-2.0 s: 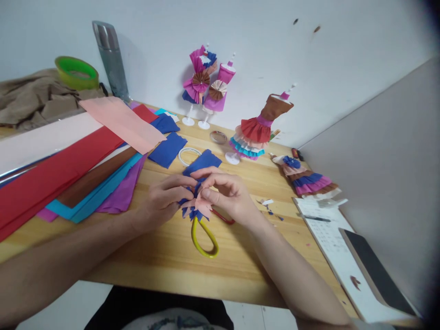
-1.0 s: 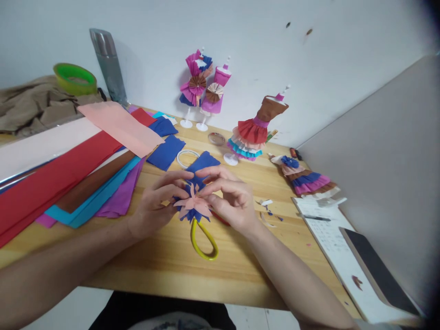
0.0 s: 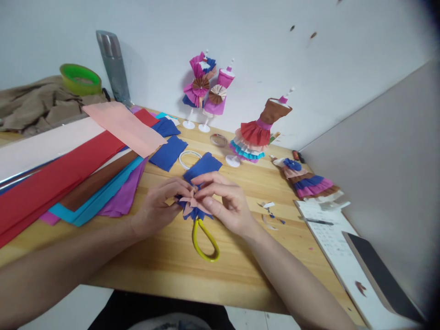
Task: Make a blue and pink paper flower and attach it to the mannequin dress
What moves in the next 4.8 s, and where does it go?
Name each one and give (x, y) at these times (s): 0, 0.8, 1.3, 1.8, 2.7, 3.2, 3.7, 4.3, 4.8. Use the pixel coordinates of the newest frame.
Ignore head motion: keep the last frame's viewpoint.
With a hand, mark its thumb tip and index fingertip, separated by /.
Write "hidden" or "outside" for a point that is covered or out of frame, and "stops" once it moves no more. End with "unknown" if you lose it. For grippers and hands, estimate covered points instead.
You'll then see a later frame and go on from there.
blue and pink paper flower: (194, 204) (188, 188) (191, 202) (191, 202) (190, 203) (188, 203) (189, 203) (184, 193) (187, 194)
left hand: (191, 200)/(189, 205) (192, 191)/(189, 187) (196, 206)/(191, 208) (195, 208)/(191, 210) (197, 206)/(194, 209) (192, 206)/(189, 210) (192, 207)/(189, 212) (190, 196)/(185, 204) (193, 198)/(190, 202)
right hand: (202, 200)/(195, 203) (202, 199)/(191, 182) (193, 196)/(188, 179) (189, 196)/(188, 190) (204, 139)/(207, 137) (209, 139)/(213, 136) (207, 140)/(211, 136) (192, 158)/(192, 149) (191, 192)/(185, 177)

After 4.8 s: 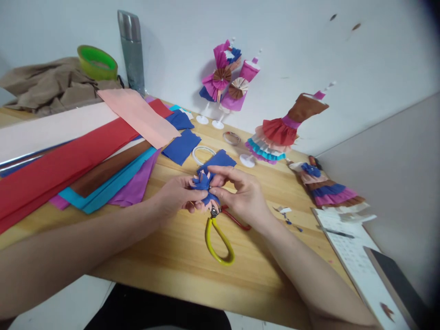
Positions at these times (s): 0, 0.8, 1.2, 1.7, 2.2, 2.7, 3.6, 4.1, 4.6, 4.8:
blue and pink paper flower: (206, 189) (208, 188) (213, 191) (213, 188) (214, 192) (211, 189) (209, 192) (208, 187) stops
left hand: (214, 194)/(208, 198) (212, 193)/(207, 197) (213, 197)/(210, 201) (212, 190)/(207, 196) (214, 184)/(204, 195) (217, 179)/(203, 198) (213, 175)/(207, 201) (213, 194)/(201, 204) (211, 192)/(201, 197) (211, 187)/(200, 198)
right hand: (209, 187)/(205, 170) (210, 189)/(205, 171) (206, 195)/(206, 175) (210, 194)/(218, 186) (209, 192)/(216, 186) (210, 193)/(212, 184) (213, 187)/(213, 183) (208, 194)/(206, 183) (211, 181)/(211, 186) (210, 181)/(212, 188)

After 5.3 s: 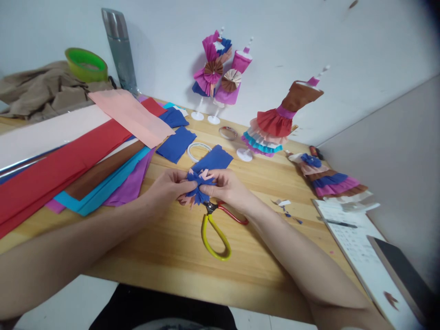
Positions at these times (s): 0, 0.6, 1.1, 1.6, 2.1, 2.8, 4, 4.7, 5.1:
left hand: (202, 184)/(189, 199) (202, 178)/(194, 196) (203, 183)/(193, 188) (196, 187)/(191, 191) (199, 186)/(196, 189) (200, 185)/(196, 188) (202, 187)/(195, 186) stops
right hand: (197, 191)/(196, 190) (195, 190)/(195, 189) (199, 179)/(198, 183) (196, 184)/(201, 187) (196, 185)/(198, 191) (196, 182)/(203, 185) (195, 179)/(202, 180) (196, 175)/(202, 179) (212, 164)/(214, 171)

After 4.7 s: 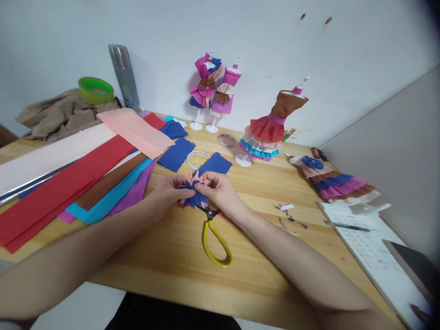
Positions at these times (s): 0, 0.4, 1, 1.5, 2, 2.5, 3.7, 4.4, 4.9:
blue and pink paper flower: (195, 192) (196, 190) (194, 190) (195, 189) (192, 192) (196, 189) (199, 193) (197, 182) (199, 183)
right hand: (193, 182)/(200, 187) (208, 171)/(211, 178) (199, 181)/(205, 186) (205, 180)/(208, 187) (200, 186)/(201, 194) (211, 174)/(218, 188) (256, 188)/(252, 188) (201, 180)/(210, 179) (202, 185)/(209, 183)

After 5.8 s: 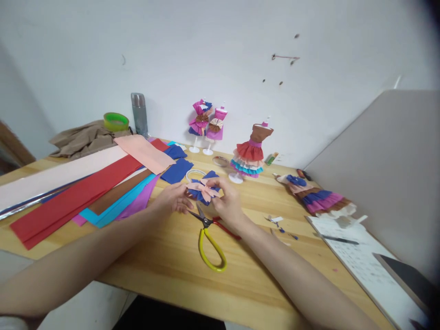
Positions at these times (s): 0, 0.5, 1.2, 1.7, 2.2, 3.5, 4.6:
blue and pink paper flower: (202, 191) (197, 191) (193, 196) (182, 199) stops
white tape roll: (196, 175) (196, 175) (196, 175) (196, 175) (196, 175) (200, 176) (206, 150)
blue crepe paper rectangle: (210, 180) (210, 180) (210, 180) (210, 180) (205, 186) (216, 186) (217, 186)
left hand: (193, 185)/(193, 189) (197, 194)/(195, 190) (194, 199)/(190, 204) (180, 191)/(172, 198) (179, 192)/(179, 189) (192, 184)/(196, 185) (199, 156)/(199, 155)
right hand: (207, 190)/(206, 189) (197, 196)/(198, 188) (206, 183)/(209, 190) (212, 186)/(212, 187) (210, 195)/(210, 197) (227, 182)/(224, 176) (230, 212)/(230, 212)

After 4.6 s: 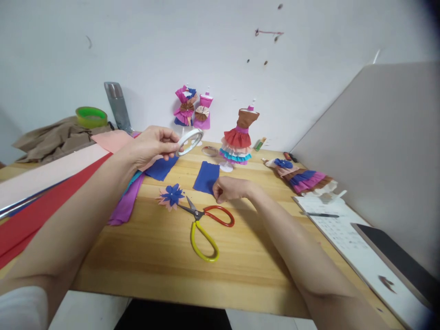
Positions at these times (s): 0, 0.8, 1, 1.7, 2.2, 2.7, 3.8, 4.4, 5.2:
white tape roll: (190, 141) (189, 141) (189, 142) (195, 142) (205, 157) (206, 146) (218, 136) (218, 137) (222, 134)
left hand: (182, 149)/(183, 147) (182, 147)/(184, 147) (183, 148)/(184, 148) (188, 149)/(188, 147) (197, 166)/(198, 164) (193, 150)/(202, 142) (200, 147)/(205, 140) (198, 147)/(195, 149) (197, 142)/(199, 141)
right hand: (221, 202)/(220, 202) (185, 194)/(184, 198) (187, 188)/(186, 191) (244, 176)/(244, 179) (264, 174)/(258, 168) (213, 139)/(220, 157) (206, 143)/(209, 153) (201, 146)/(206, 155) (210, 140)/(212, 150)

